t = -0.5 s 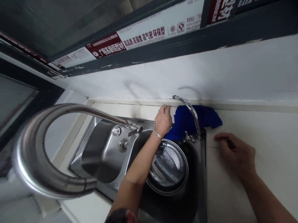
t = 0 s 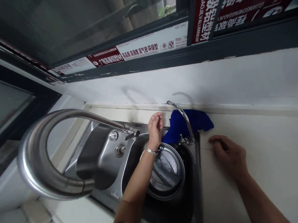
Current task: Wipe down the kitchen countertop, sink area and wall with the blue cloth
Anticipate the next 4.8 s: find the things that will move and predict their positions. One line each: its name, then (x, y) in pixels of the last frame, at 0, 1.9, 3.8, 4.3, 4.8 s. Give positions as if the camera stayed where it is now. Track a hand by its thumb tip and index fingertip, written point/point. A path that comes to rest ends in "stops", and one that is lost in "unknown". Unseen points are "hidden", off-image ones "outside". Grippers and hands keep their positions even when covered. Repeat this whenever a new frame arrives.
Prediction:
blue cloth: (187, 123) (171, 171) (220, 124) (244, 134) (236, 192)
left hand: (160, 115)/(161, 116) (167, 159)/(169, 160) unknown
right hand: (215, 142)/(210, 141) (221, 156)/(215, 157) (197, 127)/(190, 118) (217, 124)/(215, 116) (205, 179)/(200, 162)

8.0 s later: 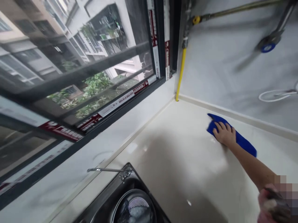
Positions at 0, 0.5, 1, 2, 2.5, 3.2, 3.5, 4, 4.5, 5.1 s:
blue cloth: (230, 134) (253, 174) (242, 207) hidden outside (296, 150) (290, 147) (207, 131) (225, 173) outside
right hand: (214, 128)/(215, 123) (229, 165)/(227, 153) (216, 203)/(212, 183) outside outside (280, 141)/outside (271, 134)/(293, 135) (197, 132)/(195, 123) (209, 177)/(201, 163) outside

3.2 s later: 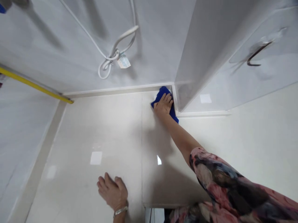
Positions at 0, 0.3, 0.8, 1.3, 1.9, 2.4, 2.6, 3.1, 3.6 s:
blue cloth: (166, 103) (164, 103) (115, 127) (133, 159) (150, 216) outside outside outside outside
left hand: (117, 177)/(106, 173) (117, 178)/(107, 175) (118, 180)/(107, 176) (123, 179)/(110, 175) outside outside outside outside outside
right hand: (157, 102)/(166, 93) (152, 99)/(162, 92) (104, 136)/(99, 127) (124, 173)/(113, 168) outside/(129, 222) outside outside outside outside

